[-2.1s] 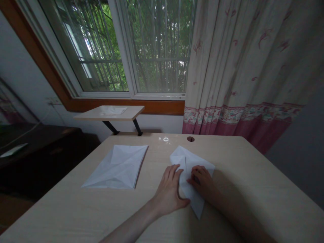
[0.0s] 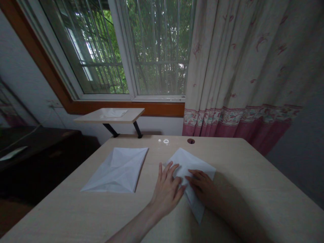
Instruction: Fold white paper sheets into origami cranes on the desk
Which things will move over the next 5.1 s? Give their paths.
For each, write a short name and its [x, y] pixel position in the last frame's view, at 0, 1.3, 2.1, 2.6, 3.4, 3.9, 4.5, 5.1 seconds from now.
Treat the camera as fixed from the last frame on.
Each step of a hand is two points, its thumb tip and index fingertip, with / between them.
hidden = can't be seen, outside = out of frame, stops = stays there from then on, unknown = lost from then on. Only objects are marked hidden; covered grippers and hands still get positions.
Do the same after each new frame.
white square paper sheet: [189, 178] [187, 175] [187, 171] [187, 170] [187, 171] [188, 169] [190, 171] [190, 171]
left hand: [181, 185]/[182, 184] [173, 181]/[180, 180] [187, 201]/[187, 183] [188, 196]/[187, 192] [186, 192]/[184, 192] [182, 190]/[181, 193] [183, 189]/[183, 191] [183, 187]/[185, 188]
right hand: [194, 184]/[185, 178] [196, 190]/[189, 178] [196, 189]/[189, 175] [194, 201]/[188, 177] [201, 196]/[189, 183] [206, 186]/[199, 181] [204, 175]/[208, 182] [205, 172]/[206, 178]

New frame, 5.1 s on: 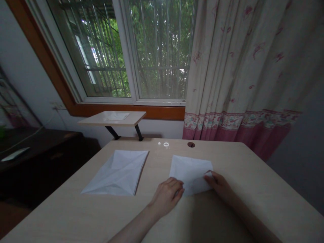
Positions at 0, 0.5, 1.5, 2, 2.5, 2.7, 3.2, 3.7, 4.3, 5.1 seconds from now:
white square paper sheet: [190, 175] [190, 176] [186, 174] [183, 177] [182, 176] stops
left hand: [183, 191]/[185, 192] [182, 191]/[186, 181] [180, 190]/[183, 183] [182, 192]/[185, 186] [185, 200]/[187, 189] [184, 200]/[188, 186] [186, 201]/[191, 190] [186, 203]/[191, 190] [187, 203]/[191, 188] [186, 201]/[189, 186]
right hand: [205, 176]/[206, 183] [204, 179]/[203, 169] [199, 188]/[189, 186] [203, 187]/[191, 183] [201, 185]/[192, 181] [200, 184]/[192, 180] [200, 183]/[193, 175] [200, 183]/[194, 172] [200, 183]/[193, 172] [200, 180]/[200, 184]

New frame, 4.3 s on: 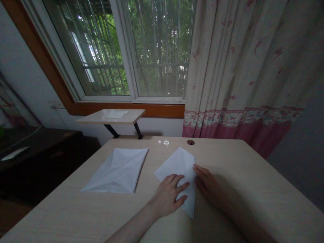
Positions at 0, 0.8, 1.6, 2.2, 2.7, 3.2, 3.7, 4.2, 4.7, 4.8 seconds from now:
left hand: [186, 199]/[191, 185] [186, 197]/[189, 183] [185, 197]/[189, 184] [185, 197]/[189, 184] [185, 197]/[189, 184] [186, 197]/[189, 183] [184, 196]/[189, 183] [184, 195]/[189, 185] [184, 195]/[188, 190] [183, 193]/[187, 191]
right hand: [199, 180]/[193, 169] [200, 177]/[200, 180] [200, 185]/[199, 188] [197, 197]/[196, 198] unknown

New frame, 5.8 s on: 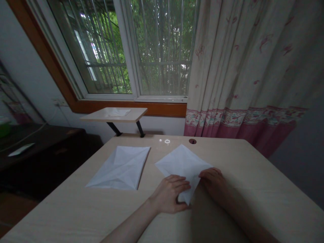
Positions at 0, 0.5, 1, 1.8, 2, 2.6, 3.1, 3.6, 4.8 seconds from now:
white square paper sheet: [184, 170] [183, 167] [181, 167] [183, 168] [183, 169] [183, 171] [185, 172] [187, 175] [191, 180]
left hand: [190, 208]/[192, 190] [183, 184]/[186, 183] [173, 171]/[174, 168] [178, 179]/[184, 172] [180, 179]/[185, 169] [179, 178]/[182, 166] [180, 181]/[182, 167] [178, 181]/[183, 167] [187, 197]/[186, 170]
right hand: [206, 177]/[200, 178] [201, 182]/[194, 179] [200, 181]/[196, 183] [200, 178]/[198, 181] [199, 179]/[196, 182] [197, 185]/[191, 178] [196, 188]/[189, 182] [199, 195]/[190, 190] [195, 183]/[195, 186]

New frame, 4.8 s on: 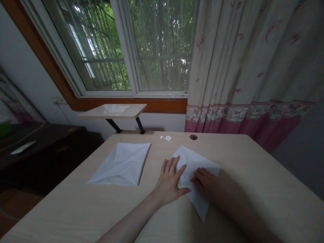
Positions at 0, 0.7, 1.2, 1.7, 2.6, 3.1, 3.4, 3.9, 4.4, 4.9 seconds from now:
white square paper sheet: [192, 175] [193, 175] [192, 176] [193, 175] [194, 176] [200, 173] stops
left hand: [188, 192]/[187, 166] [178, 180]/[186, 166] [180, 183]/[186, 166] [181, 189]/[186, 167] [189, 203]/[186, 164] [188, 194]/[184, 162] [189, 200]/[183, 165] [193, 211]/[184, 166] [195, 215]/[185, 167] [177, 179]/[186, 176]
right hand: [196, 179]/[196, 182] [196, 178]/[195, 180] [197, 178]/[195, 181] [197, 180]/[194, 183] [195, 180]/[191, 174] [200, 174]/[197, 172] stops

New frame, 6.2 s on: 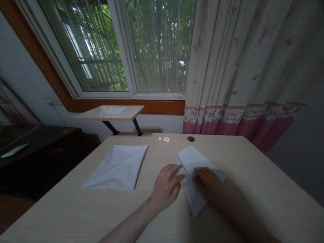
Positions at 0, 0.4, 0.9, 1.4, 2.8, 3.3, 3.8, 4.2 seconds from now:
white square paper sheet: [196, 175] [194, 176] [192, 175] [190, 172] [185, 172] [185, 170] [183, 167] [185, 167]
left hand: [176, 183]/[186, 177] [186, 188]/[190, 175] [184, 185]/[185, 186] [181, 184]/[183, 180] [187, 197]/[183, 176] [186, 192]/[186, 182] [180, 180]/[183, 179] [180, 179]/[181, 180]
right hand: [198, 177]/[194, 173] [198, 178]/[192, 174] [199, 182]/[193, 176] [197, 183]/[191, 172] [197, 187]/[190, 180] [198, 185]/[191, 179] unknown

